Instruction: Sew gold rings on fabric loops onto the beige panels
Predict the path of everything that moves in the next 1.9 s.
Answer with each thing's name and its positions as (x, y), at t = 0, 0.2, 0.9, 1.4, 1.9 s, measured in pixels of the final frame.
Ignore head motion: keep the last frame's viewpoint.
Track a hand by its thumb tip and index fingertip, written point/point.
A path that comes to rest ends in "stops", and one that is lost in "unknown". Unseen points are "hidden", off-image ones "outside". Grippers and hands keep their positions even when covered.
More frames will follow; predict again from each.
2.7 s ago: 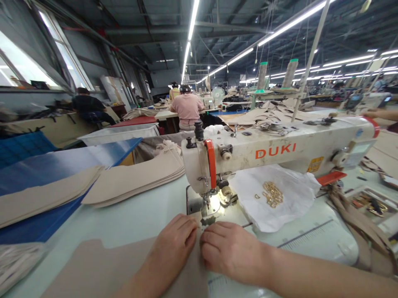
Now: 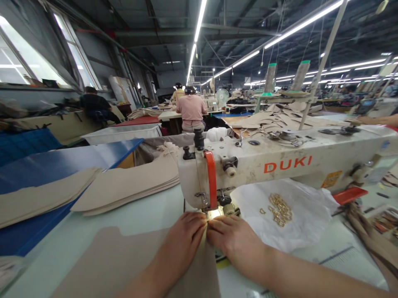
left hand: (204, 223)/(212, 225) (204, 221)/(210, 223) (204, 224)/(210, 224) (201, 234)/(211, 226) (198, 231)/(208, 223)

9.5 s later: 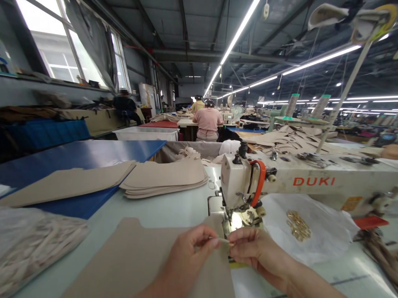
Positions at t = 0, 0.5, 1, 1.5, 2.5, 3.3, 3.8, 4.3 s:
gold ring: (231, 243) (229, 240) (226, 241) (225, 241) (221, 246) (217, 247) (218, 242) (217, 244)
small beige fabric loop strip: (221, 241) (223, 239) (221, 238) (221, 240) (217, 250) (220, 250) (219, 246) (220, 245)
left hand: (218, 241)/(217, 247) (218, 238)/(215, 239) (222, 234)/(213, 238) (222, 237)/(214, 241) (222, 249)/(217, 247) (216, 254)/(210, 252) (219, 247)/(214, 245) (215, 246)/(215, 248)
right hand: (231, 251)/(229, 240) (231, 240)/(225, 242) (227, 238)/(225, 242) (228, 236)/(226, 242) (220, 245)/(222, 247) (226, 253)/(228, 255) (223, 249)/(226, 250) (226, 248)/(224, 256)

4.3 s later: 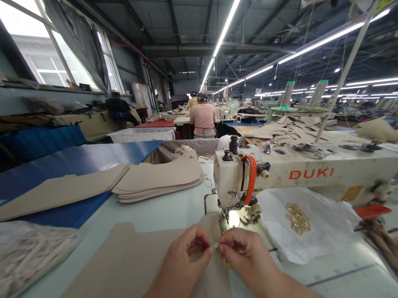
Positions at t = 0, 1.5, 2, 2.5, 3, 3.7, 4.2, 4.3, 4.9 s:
beige fabric panel: (146, 261) (150, 278) (151, 274) (152, 271) (152, 270) (153, 267) (153, 270) (152, 270) (150, 273)
small beige fabric loop strip: (215, 246) (220, 234) hidden hidden hidden hidden hidden hidden hidden
left hand: (210, 248)/(209, 250) (214, 240)/(221, 249) (214, 240)/(221, 249) (215, 241)/(221, 249) (216, 239)/(221, 249) (218, 238)/(222, 246) (220, 238)/(222, 247) (219, 238)/(222, 247) (213, 243)/(223, 246)
right hand: (222, 249)/(220, 257) (222, 236)/(223, 242) (235, 276)/(228, 268) (222, 268)/(220, 260) (221, 266)/(220, 262) (222, 273)/(224, 271) (223, 273)/(225, 271) (222, 272)/(223, 269) (223, 267)/(222, 263)

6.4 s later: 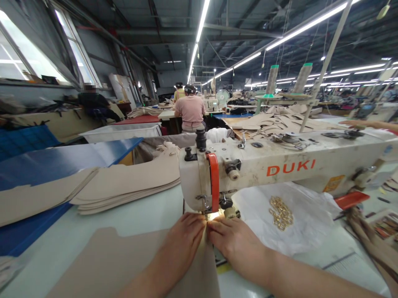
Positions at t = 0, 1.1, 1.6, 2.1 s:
beige fabric panel: (138, 262) (128, 273) (132, 267) (132, 266)
left hand: (203, 224)/(210, 228) (199, 239)/(210, 228) (197, 236)/(207, 225) (199, 231)/(209, 224)
right hand: (210, 245)/(210, 243) (208, 255)/(209, 250) (207, 249)/(208, 245) (208, 247)/(208, 243)

